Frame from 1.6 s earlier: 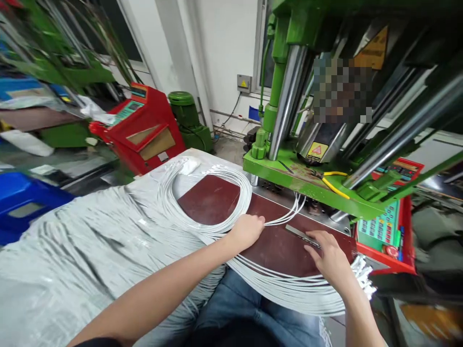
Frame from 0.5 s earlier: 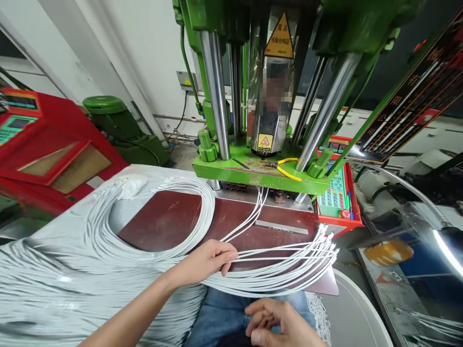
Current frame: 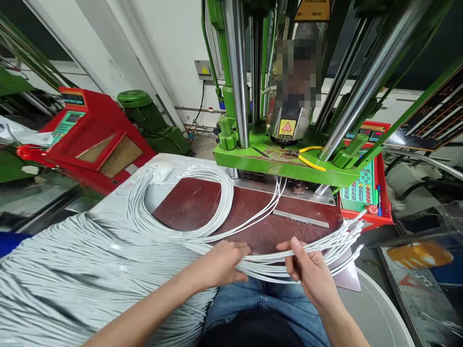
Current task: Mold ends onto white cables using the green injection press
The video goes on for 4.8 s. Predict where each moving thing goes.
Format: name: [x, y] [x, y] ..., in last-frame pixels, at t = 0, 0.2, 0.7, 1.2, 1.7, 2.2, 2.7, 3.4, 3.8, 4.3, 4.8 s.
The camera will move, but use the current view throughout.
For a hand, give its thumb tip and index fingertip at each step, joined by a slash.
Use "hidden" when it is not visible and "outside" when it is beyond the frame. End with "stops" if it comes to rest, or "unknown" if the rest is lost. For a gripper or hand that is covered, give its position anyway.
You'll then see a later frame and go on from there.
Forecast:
flat metal cable holder bar: [300, 219] [300, 219] [300, 219] [300, 219] [300, 219] [300, 219] [300, 219] [314, 211] [322, 239] [318, 236] [326, 241]
bunch of four white cables with bare plugs: [268, 257] [268, 256] [269, 257] [267, 247] [321, 267] [334, 276] [319, 285] [299, 271] [301, 276] [301, 276] [305, 283]
left hand: [247, 277]/[246, 265] [246, 263]/[242, 266] [242, 263]/[246, 264] [261, 250]/[254, 259] [320, 279]/[322, 299] [345, 282]/[348, 301] [329, 262]/[330, 275] [316, 256]/[311, 270] [324, 265]/[312, 275] [325, 265]/[314, 277] [318, 258]/[311, 271]
right hand: [293, 236]/[278, 246] [290, 238]/[276, 248] [289, 238]/[277, 251] [289, 253]/[270, 244] [315, 241]/[295, 252] [370, 231]/[330, 216] [318, 246]/[299, 235] [315, 219]/[312, 207] [321, 232]/[308, 221] [316, 234]/[304, 222] [322, 234]/[308, 224]

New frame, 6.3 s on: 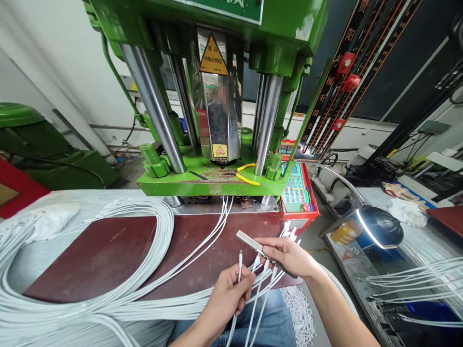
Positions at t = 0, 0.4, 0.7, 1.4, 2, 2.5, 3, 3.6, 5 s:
flat metal cable holder bar: [265, 254] [264, 251] [264, 249] [266, 252] [258, 240] [240, 237] [227, 242] [236, 239] [236, 239]
bunch of four white cables with bare plugs: [251, 304] [250, 302] [253, 296] [253, 293] [250, 279] [242, 265] [235, 263] [237, 252] [237, 252]
left hand: [257, 271]/[249, 284] [258, 269]/[253, 280] [251, 263]/[250, 277] [250, 261]/[243, 278] [222, 226]/[219, 226] [228, 194]/[232, 199] [228, 195]/[230, 200] [227, 200]/[224, 204] [228, 193]/[231, 196]
right hand: [262, 248]/[252, 240] [262, 249]/[253, 239] [266, 249]/[256, 241] [264, 249]/[254, 241] [253, 239]/[247, 236] [247, 242]/[236, 233] [239, 244]/[233, 243] [237, 223]/[235, 220] [236, 188]/[237, 184]

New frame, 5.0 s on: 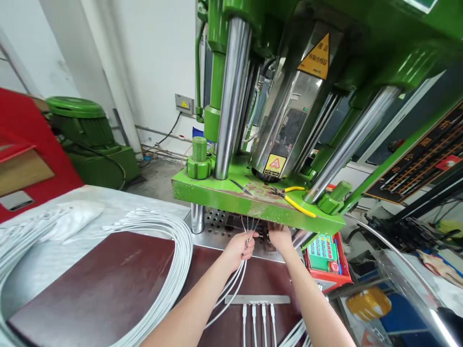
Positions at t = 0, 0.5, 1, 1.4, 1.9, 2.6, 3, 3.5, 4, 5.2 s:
flat metal cable holder bar: hidden hidden [255, 232] [275, 308] [279, 330] outside outside outside outside [320, 345]
bunch of four white cables with molded plugs: [242, 263] [243, 257] [254, 285] outside outside outside outside outside outside outside
left hand: [254, 230]/[257, 235] [253, 230]/[257, 235] [260, 267]/[266, 277] [250, 287]/[255, 302] [266, 303]/[265, 323] [271, 319]/[272, 329] [277, 325]/[275, 332] [287, 334]/[284, 345] [283, 323]/[283, 337] outside

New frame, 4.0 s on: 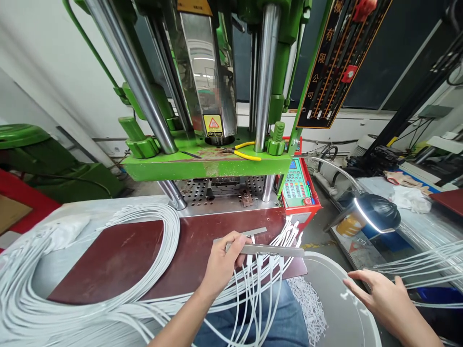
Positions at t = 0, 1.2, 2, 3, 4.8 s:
flat metal cable holder bar: [266, 250] [274, 241] [276, 227] [276, 220] [233, 290]
bunch of four white cables with molded plugs: [263, 292] [274, 286] [266, 287] [262, 283] [217, 275]
left hand: [243, 236]/[249, 246] [269, 268]/[268, 288] [268, 266]/[266, 291] [272, 276]/[276, 296] [200, 237]/[214, 247]
right hand: [343, 277]/[346, 277] [282, 237]/[283, 249] [282, 230]/[280, 236] [281, 224]/[281, 230] [225, 312]/[234, 315]

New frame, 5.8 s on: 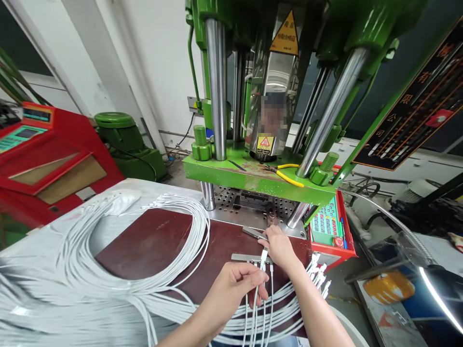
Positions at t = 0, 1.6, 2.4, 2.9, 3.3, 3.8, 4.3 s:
bunch of four white cables with molded plugs: [256, 293] hidden hidden hidden hidden [260, 256] [259, 256]

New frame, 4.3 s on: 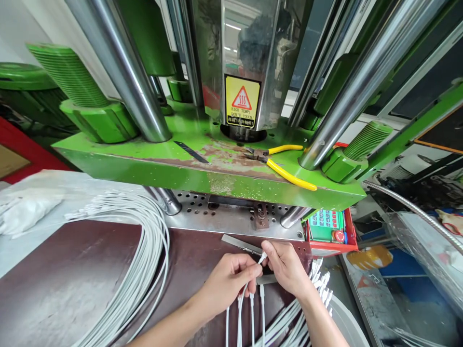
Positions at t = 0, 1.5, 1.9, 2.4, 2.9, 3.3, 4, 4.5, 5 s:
bunch of four white cables with molded plugs: [244, 291] [246, 293] [246, 293] [245, 294] [245, 293] [245, 294] [244, 294] [242, 290] [237, 275]
left hand: [265, 265]/[256, 284] [265, 266]/[257, 284] [265, 267]/[257, 287] [264, 267]/[255, 287] [265, 268]/[255, 287] [266, 268]/[256, 287] [264, 268]/[255, 288] [260, 260]/[252, 282] [249, 248]/[247, 267]

